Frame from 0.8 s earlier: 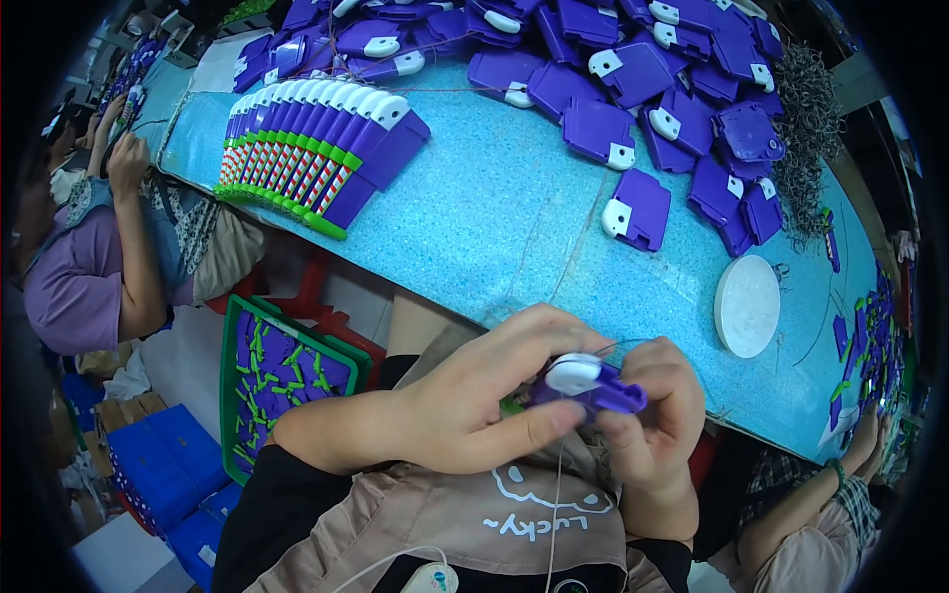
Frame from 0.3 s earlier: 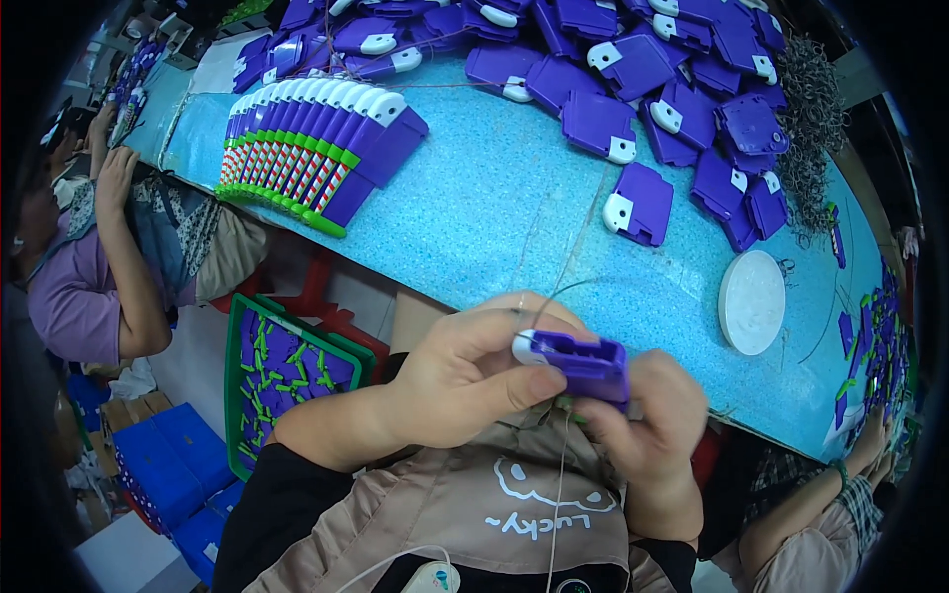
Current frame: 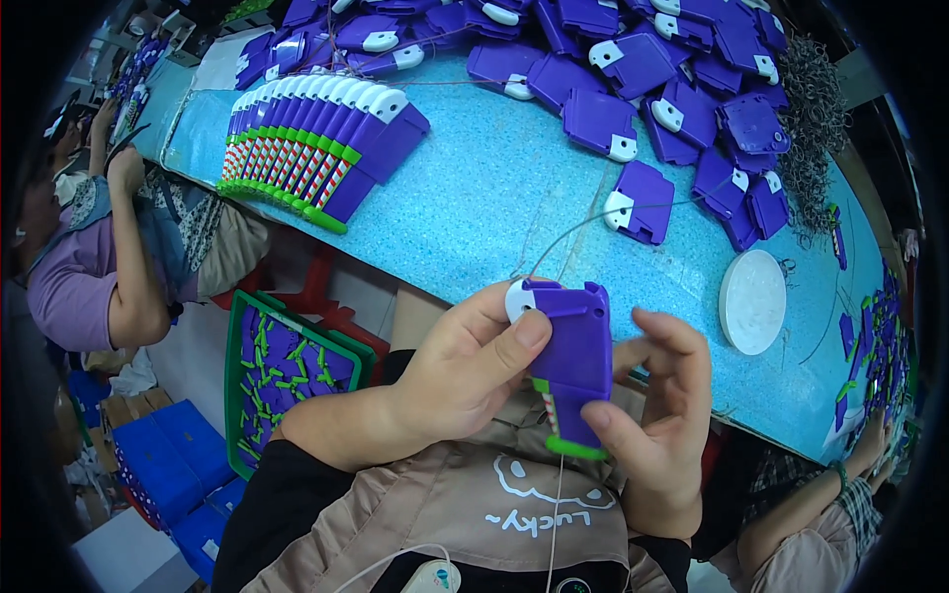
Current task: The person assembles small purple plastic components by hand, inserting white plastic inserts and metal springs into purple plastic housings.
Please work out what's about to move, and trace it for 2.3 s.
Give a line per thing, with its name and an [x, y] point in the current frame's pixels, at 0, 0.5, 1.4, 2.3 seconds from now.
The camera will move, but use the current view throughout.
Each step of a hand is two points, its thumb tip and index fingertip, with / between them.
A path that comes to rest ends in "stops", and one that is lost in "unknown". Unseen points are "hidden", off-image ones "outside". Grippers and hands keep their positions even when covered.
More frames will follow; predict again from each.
purple toy with white cap and green striped handle: [569, 360] [592, 395] [392, 144] [385, 167]
purple housing with white insert: [641, 203] [641, 203] [611, 219] [546, 276]
left hand: [532, 322]/[574, 294] [565, 362]/[607, 375] [419, 112]/[386, 77] [533, 297]/[501, 192]
right hand: [571, 417]/[643, 308] [562, 425]/[628, 308] [587, 288]/[625, 224] [831, 212]/[829, 193]

